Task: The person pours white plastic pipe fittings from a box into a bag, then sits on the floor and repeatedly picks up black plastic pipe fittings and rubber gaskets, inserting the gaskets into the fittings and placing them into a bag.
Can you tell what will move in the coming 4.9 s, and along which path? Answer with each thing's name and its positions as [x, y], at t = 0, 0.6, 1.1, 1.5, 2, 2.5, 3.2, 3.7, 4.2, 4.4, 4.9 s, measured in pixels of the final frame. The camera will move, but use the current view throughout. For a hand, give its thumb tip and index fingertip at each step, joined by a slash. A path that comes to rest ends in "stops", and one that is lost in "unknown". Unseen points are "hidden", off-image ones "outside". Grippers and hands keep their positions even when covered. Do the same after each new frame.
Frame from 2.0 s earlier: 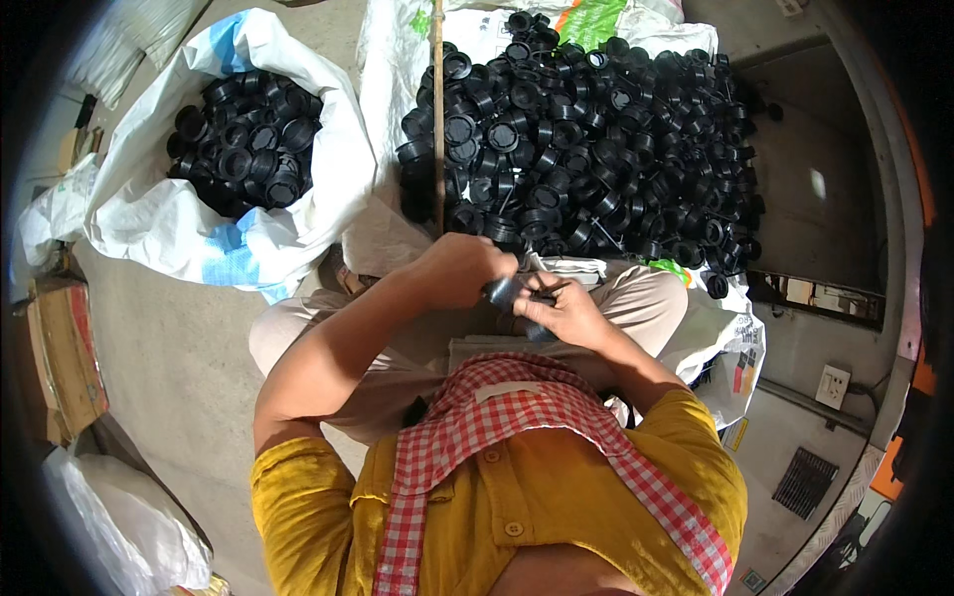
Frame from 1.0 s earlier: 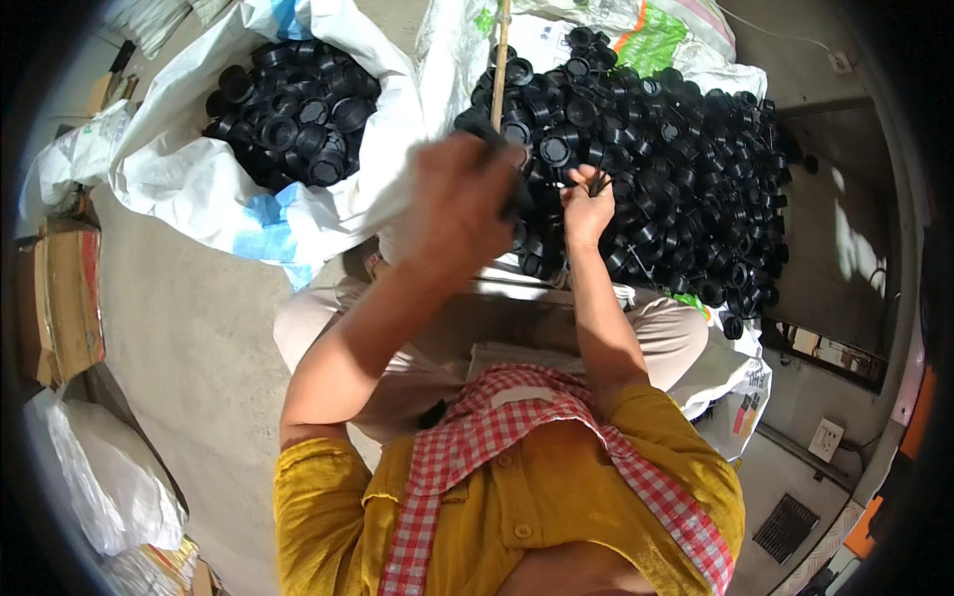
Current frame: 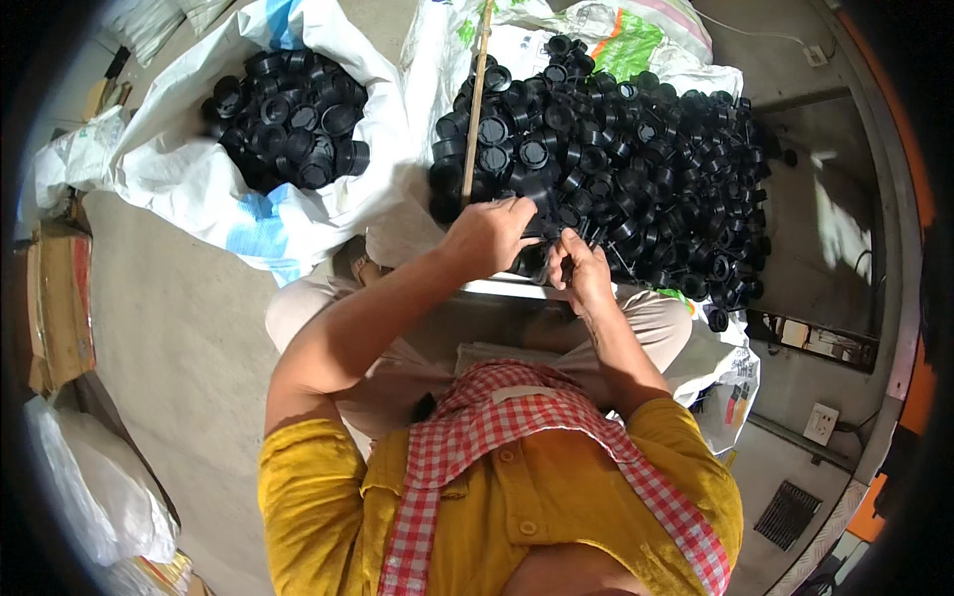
bunch of thin black plastic stems: [575, 246] [576, 265] [599, 355] [599, 245] [566, 218] [627, 225] [557, 230] [583, 263] [584, 299] [607, 312] [589, 223]
black plastic pipe fitting: [537, 221] [517, 271] [486, 179] [543, 246] hidden hidden hidden hidden hidden hidden hidden
black plastic pipe fitting: [535, 262] [573, 341] [604, 414] [552, 280] hidden hidden hidden hidden hidden hidden hidden
black plastic pipe fitting: hidden hidden hidden hidden hidden hidden [522, 207] [532, 240] [559, 258] [451, 99] [552, 261]
black plastic pipe fitting: hidden hidden hidden hidden hidden hidden hidden [561, 278] [595, 351] [589, 358] hidden
left hand: [536, 244]/[525, 216] [524, 273]/[524, 261] [489, 189]/[489, 165] [553, 246]/[574, 217] [517, 241]/[543, 218] [473, 163]/[448, 87] [524, 189]/[532, 178] [543, 235]/[565, 207] [545, 247]/[553, 242] [474, 106]/[462, 87] [554, 259]/[562, 225]
right hand: [567, 227]/[559, 253] [548, 277]/[551, 251] [595, 386]/[586, 378] [570, 225]/[574, 237] [560, 208]/[559, 188] [610, 217]/[614, 229] [541, 223]/[549, 198] [548, 268]/[560, 250] [582, 310]/[567, 320] [622, 326]/[606, 328] [556, 211]/[566, 207]

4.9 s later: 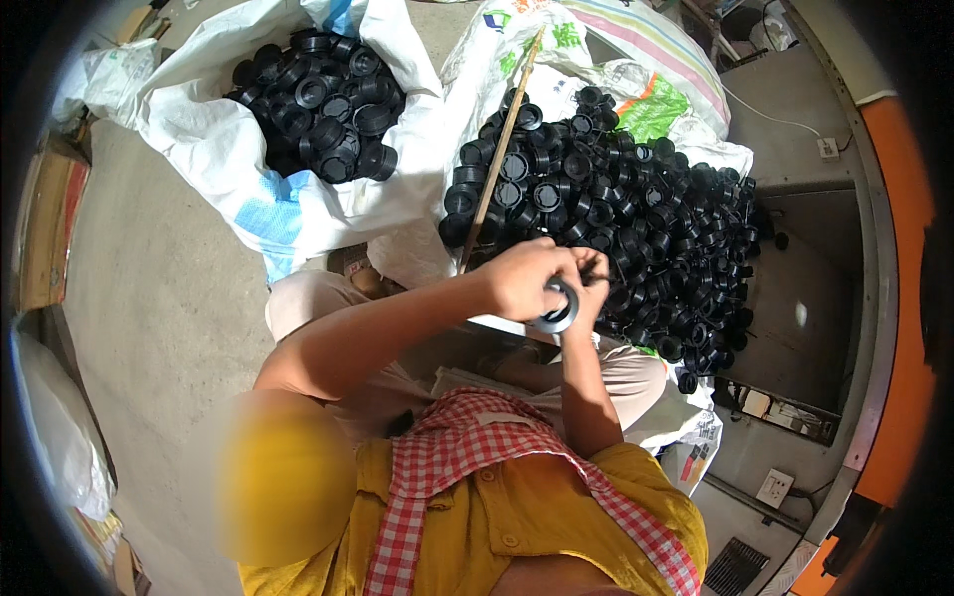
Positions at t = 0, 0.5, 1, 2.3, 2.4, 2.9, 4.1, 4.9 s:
bunch of thin black plastic stems: [593, 276] [573, 251] [598, 266] [538, 255] [542, 265] [583, 308] [593, 301] hidden
black plastic pipe fitting: hidden hidden hidden hidden hidden [542, 273] [541, 300] hidden
left hand: [556, 303]/[570, 273] [454, 135]/[453, 77] [509, 230]/[506, 199] [550, 215]/[536, 195] [553, 223]/[544, 207] [546, 272]/[569, 249] [535, 317]/[565, 290] [458, 179]/[488, 123]
right hand: [564, 258]/[575, 257] [567, 253]/[574, 248] [591, 269]/[597, 263] [530, 246]/[536, 226] [534, 256]/[536, 235] [554, 309]/[571, 289] [577, 281]/[585, 285] [698, 386]/[708, 388]

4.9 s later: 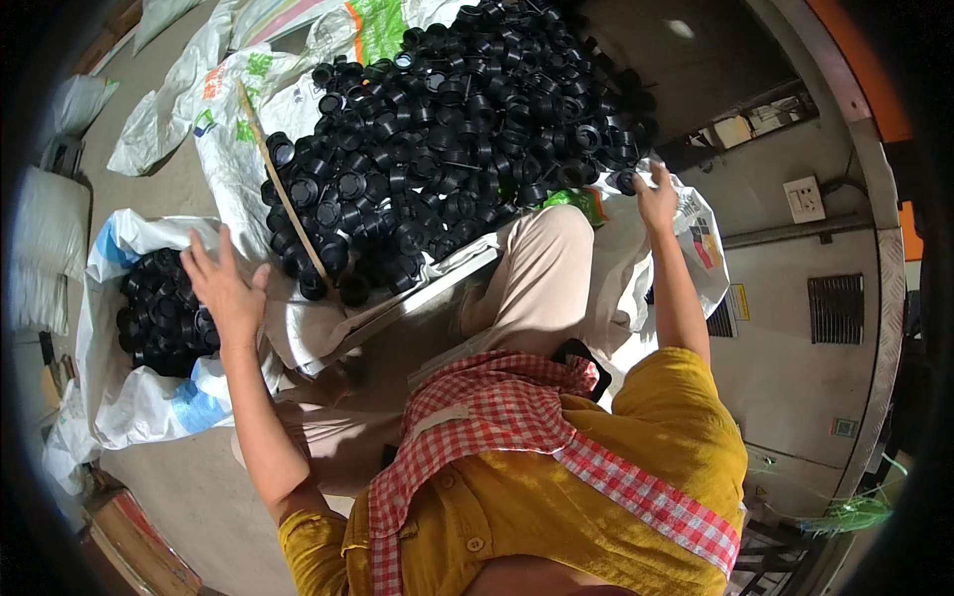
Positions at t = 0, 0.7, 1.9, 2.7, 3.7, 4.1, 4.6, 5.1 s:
black plastic pipe fitting: hidden [488, 147] [383, 264] hidden hidden hidden hidden hidden
black plastic pipe fitting: hidden hidden hidden hidden [325, 246] [362, 281] [160, 280] [337, 242]
black plastic pipe fitting: hidden hidden hidden hidden [388, 280] [409, 296] [492, 309] hidden
bunch of thin black plastic stems: hidden hidden hidden hidden [386, 223] [394, 247] [458, 247] [375, 179]
left hand: [259, 269]/[225, 224] [378, 251]/[378, 233] [354, 266]/[364, 231] [225, 253]/[182, 230] [339, 260]/[313, 203] [366, 288]/[360, 269] [182, 258]/[172, 251] [332, 240]/[326, 211]
right hand: [639, 181]/[653, 173] [497, 194]/[497, 189] [406, 214]/[408, 234] [395, 263]/[377, 250] [373, 248]/[370, 237] [385, 270]/[387, 266] [469, 234]/[465, 260] [340, 177]/[345, 167]

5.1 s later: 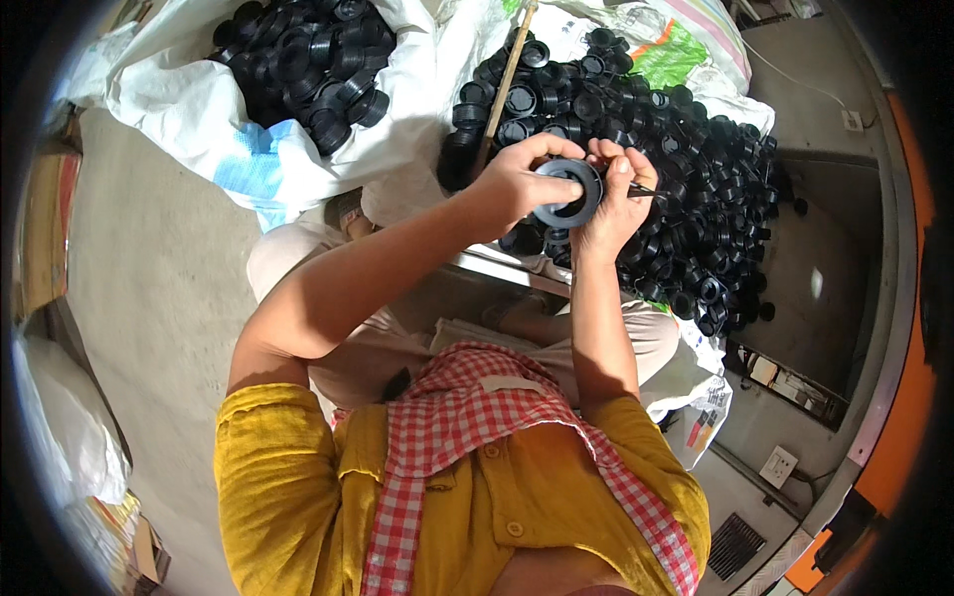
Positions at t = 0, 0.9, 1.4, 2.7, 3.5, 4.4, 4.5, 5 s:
black plastic pipe fitting: hidden [585, 195] [565, 168] [570, 218] hidden hidden hidden hidden
black plastic pipe fitting: hidden hidden [566, 234] [588, 310] hidden hidden hidden hidden
black plastic pipe fitting: hidden hidden hidden hidden hidden [598, 331] [604, 333] [612, 414]
bunch of thin black plastic stems: [641, 191] [614, 205] [601, 212] [614, 280] hidden [571, 302] [577, 302] [622, 361]
left hand: [571, 189]/[581, 160] [543, 224]/[578, 161] [576, 192]/[561, 175] [568, 216]/[580, 206] [501, 143]/[517, 73] [557, 274]/[560, 262] [563, 282]/[569, 269] [537, 147]/[551, 128]
right hand: [624, 158]/[626, 152] [588, 207]/[594, 195] [566, 210]/[588, 194] [625, 271]/[599, 268] [571, 206]/[583, 209] [590, 269]/[566, 287] [598, 277]/[576, 301] [634, 351]/[608, 366]

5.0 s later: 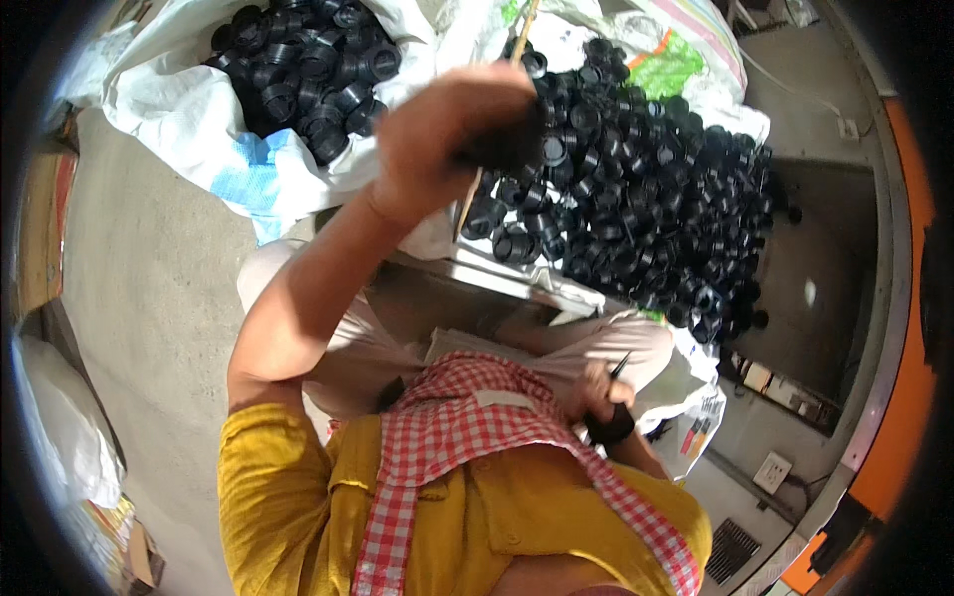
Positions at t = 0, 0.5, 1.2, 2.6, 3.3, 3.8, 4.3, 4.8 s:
black plastic pipe fitting: [504, 134] [570, 260] hidden hidden hidden hidden hidden hidden
black plastic pipe fitting: hidden hidden [548, 213] [571, 244] hidden hidden hidden hidden
black plastic pipe fitting: hidden hidden hidden hidden hidden [526, 186] [526, 243] [528, 121]
bunch of thin black plastic stems: [617, 370] [620, 241] [590, 213] hidden [563, 209] [613, 247] [561, 272] hidden
left hand: [530, 162]/[544, 144] [566, 246]/[591, 221] [512, 177]/[520, 120] [573, 239]/[588, 230] [507, 150]/[493, 84] [534, 180]/[541, 174] [521, 239]/[517, 223] [537, 126]/[541, 110]
right hand: [629, 360]/[603, 375] [607, 199]/[622, 185] [577, 213]/[581, 206] [616, 218]/[610, 230] [544, 202]/[551, 217] [582, 232]/[602, 208] [533, 266]/[540, 256] [603, 294]/[582, 283]

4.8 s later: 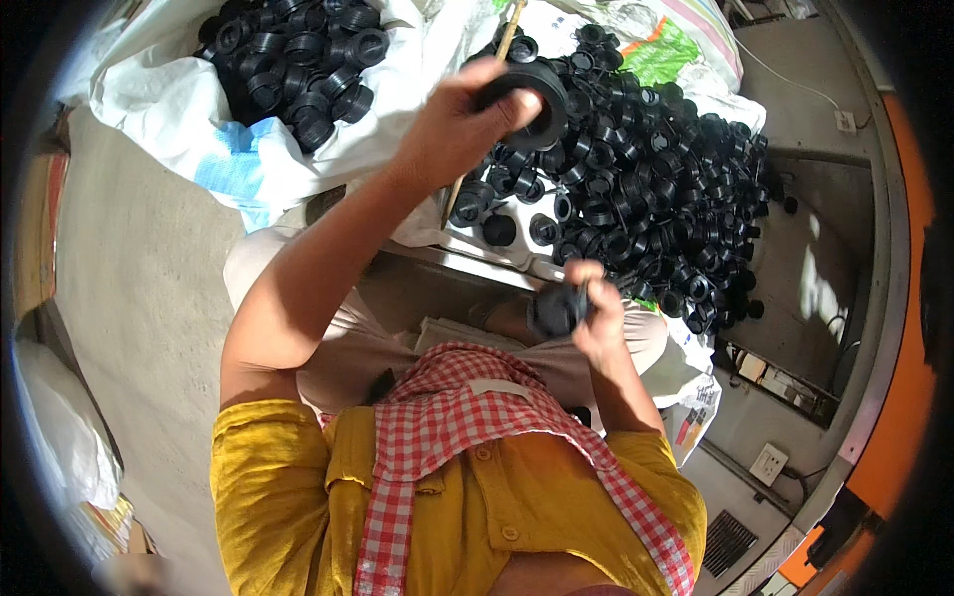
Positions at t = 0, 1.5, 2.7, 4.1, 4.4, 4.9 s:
black plastic pipe fitting: hidden [527, 202] [560, 207] hidden hidden hidden
black plastic pipe fitting: hidden hidden hidden [458, 221] [543, 217] [558, 296]
bunch of thin black plastic stems: hidden [564, 254] [626, 207] hidden hidden [573, 249]
left hand: [532, 109]/[536, 94] [558, 195]/[534, 183] [567, 183]/[581, 191] [500, 137]/[498, 94] [519, 161]/[520, 126] [536, 238]/[546, 224]
right hand: [597, 285]/[575, 273] [542, 253]/[563, 243] [597, 181]/[594, 182] [451, 203]/[455, 198] [528, 224]/[537, 217] [561, 242]/[558, 252]

